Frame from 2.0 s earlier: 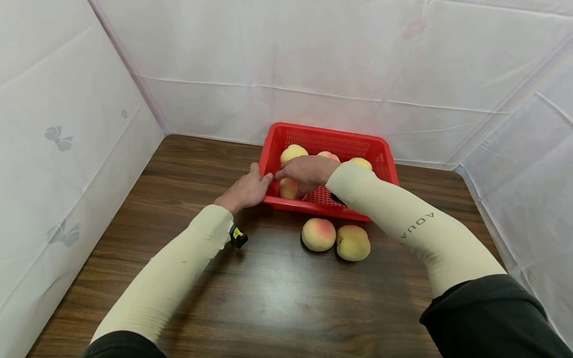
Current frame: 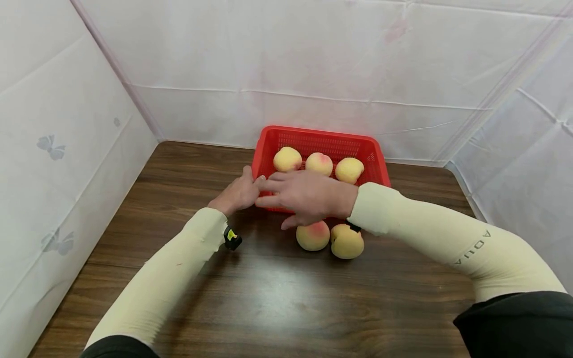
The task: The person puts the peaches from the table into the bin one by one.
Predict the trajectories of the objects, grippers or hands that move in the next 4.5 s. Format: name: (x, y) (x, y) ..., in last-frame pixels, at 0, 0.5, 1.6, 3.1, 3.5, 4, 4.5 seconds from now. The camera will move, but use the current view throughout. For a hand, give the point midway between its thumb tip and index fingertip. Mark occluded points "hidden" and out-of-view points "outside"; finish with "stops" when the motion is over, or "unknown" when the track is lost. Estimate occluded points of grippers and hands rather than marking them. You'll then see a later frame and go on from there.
right hand: (262, 217) (272, 252) (298, 245) (295, 256) (294, 256) (296, 254) (298, 242)

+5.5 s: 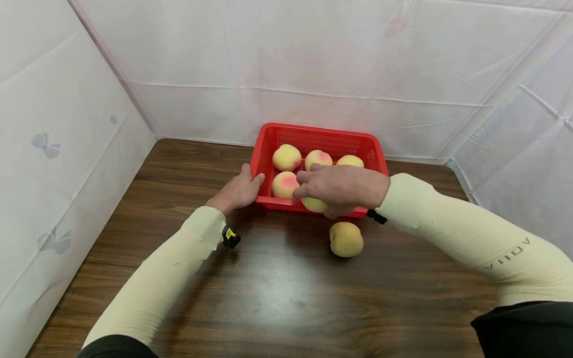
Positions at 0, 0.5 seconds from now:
yellow peach with pink blush: (316, 198) (320, 184)
right hand: (306, 211) (309, 196)

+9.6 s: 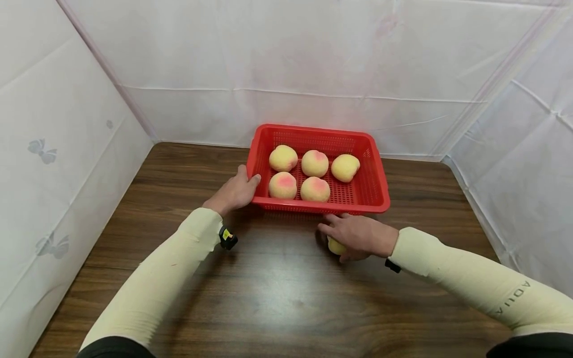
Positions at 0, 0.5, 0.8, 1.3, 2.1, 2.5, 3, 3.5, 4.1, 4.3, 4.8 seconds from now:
yellow peach: (342, 241) (341, 241) (340, 243) (340, 245) (341, 245) (342, 242) (343, 235) (347, 219) (350, 197) (352, 189) (349, 177)
right hand: (324, 247) (326, 251) (325, 253) (326, 256) (330, 255) (331, 253) (331, 247) (333, 230) (338, 206) (341, 199) (338, 187)

